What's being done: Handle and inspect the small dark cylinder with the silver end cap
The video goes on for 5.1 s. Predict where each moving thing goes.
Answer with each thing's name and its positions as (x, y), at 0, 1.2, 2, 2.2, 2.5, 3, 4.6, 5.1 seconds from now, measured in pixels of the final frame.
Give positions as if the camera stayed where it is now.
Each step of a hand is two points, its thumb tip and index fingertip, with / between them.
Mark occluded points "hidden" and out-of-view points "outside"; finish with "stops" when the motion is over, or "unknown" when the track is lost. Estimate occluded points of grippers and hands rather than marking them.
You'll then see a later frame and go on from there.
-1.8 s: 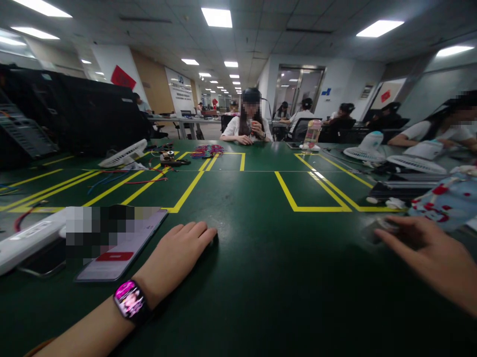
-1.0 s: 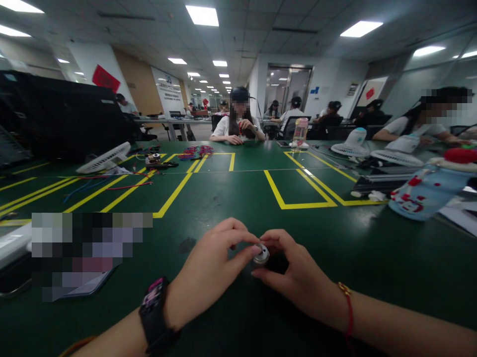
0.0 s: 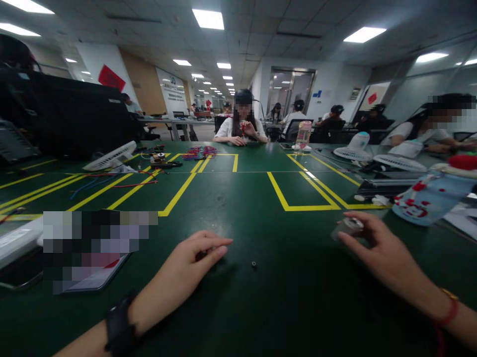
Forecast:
small metal cylinder with silver end cap: (347, 230) (387, 232) (387, 232) (354, 227) (258, 257) (262, 253) (386, 227) (386, 227)
left hand: (225, 247)/(236, 243) (209, 250)/(216, 251) (210, 251)/(216, 252) (211, 251)/(217, 252) (213, 253)/(219, 247) (261, 245)/(268, 248) (211, 249)/(214, 253) (212, 251)/(215, 255)
right hand: (343, 234)/(348, 215) (395, 217)/(398, 220) (401, 232)/(396, 221) (360, 235)/(359, 216) (266, 268)/(257, 242) (262, 273)/(259, 242) (331, 219)/(327, 215) unknown

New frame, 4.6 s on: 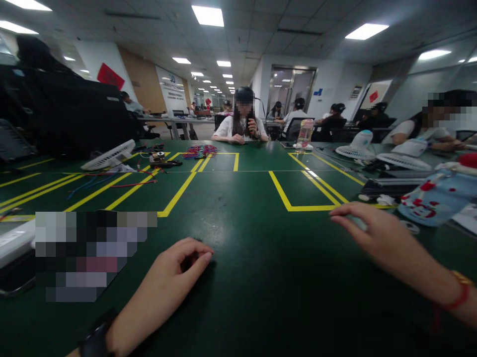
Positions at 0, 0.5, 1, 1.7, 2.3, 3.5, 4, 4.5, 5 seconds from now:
small metal cylinder with silver end cap: (408, 230) (408, 230) (395, 234) (267, 261) (308, 247) (394, 235) stops
left hand: (212, 253)/(215, 257) (214, 254)/(217, 258) (215, 255)/(217, 262) (265, 256)/(273, 258) (253, 268)/(264, 259) (217, 254)/(222, 249) (216, 255)/(221, 251) (217, 256)/(222, 253) (217, 257)/(221, 255)

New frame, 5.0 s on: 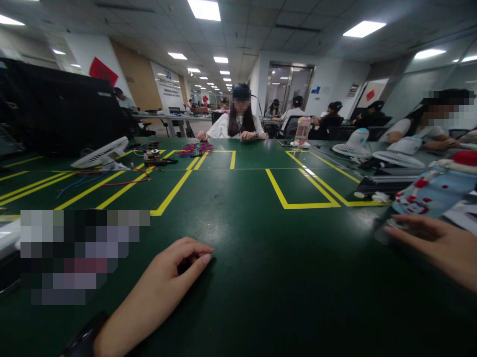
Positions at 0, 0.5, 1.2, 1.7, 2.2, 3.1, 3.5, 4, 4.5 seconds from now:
small metal cylinder with silver end cap: (388, 232) (264, 259) (281, 253) (399, 234) (399, 234) (399, 234) (308, 247) (260, 259) (292, 246)
tiny dark metal gear: hidden (265, 252) (257, 261) (252, 267) hidden hidden hidden hidden hidden
left hand: (211, 256)/(216, 254) (222, 257)/(227, 251) (252, 265)/(259, 259) (205, 255)/(211, 242) (207, 254)/(210, 241) (205, 257)/(209, 239) (210, 260)/(215, 242) (255, 250)/(263, 248) (255, 265)/(262, 262)
right hand: (393, 226)/(400, 222) (261, 276)/(258, 243) (284, 263)/(277, 230) (382, 235)/(398, 207) (299, 234)/(294, 232) unknown

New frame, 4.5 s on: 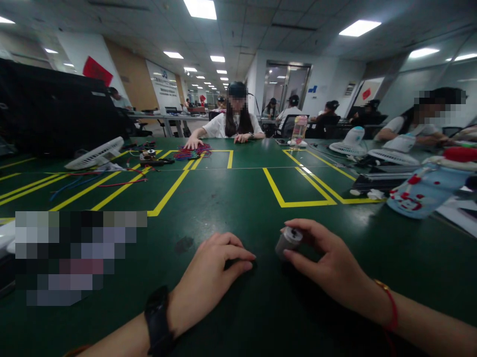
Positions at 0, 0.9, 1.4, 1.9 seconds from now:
small metal cylinder with silver end cap: (288, 243) (392, 232) (392, 232) hidden
left hand: (251, 263)/(259, 260) (210, 249)/(214, 249) (214, 252)/(219, 253) (215, 254)/(221, 253)
right hand: (292, 253)/(290, 225) (279, 246)/(274, 245) (406, 220)/(405, 221) unknown

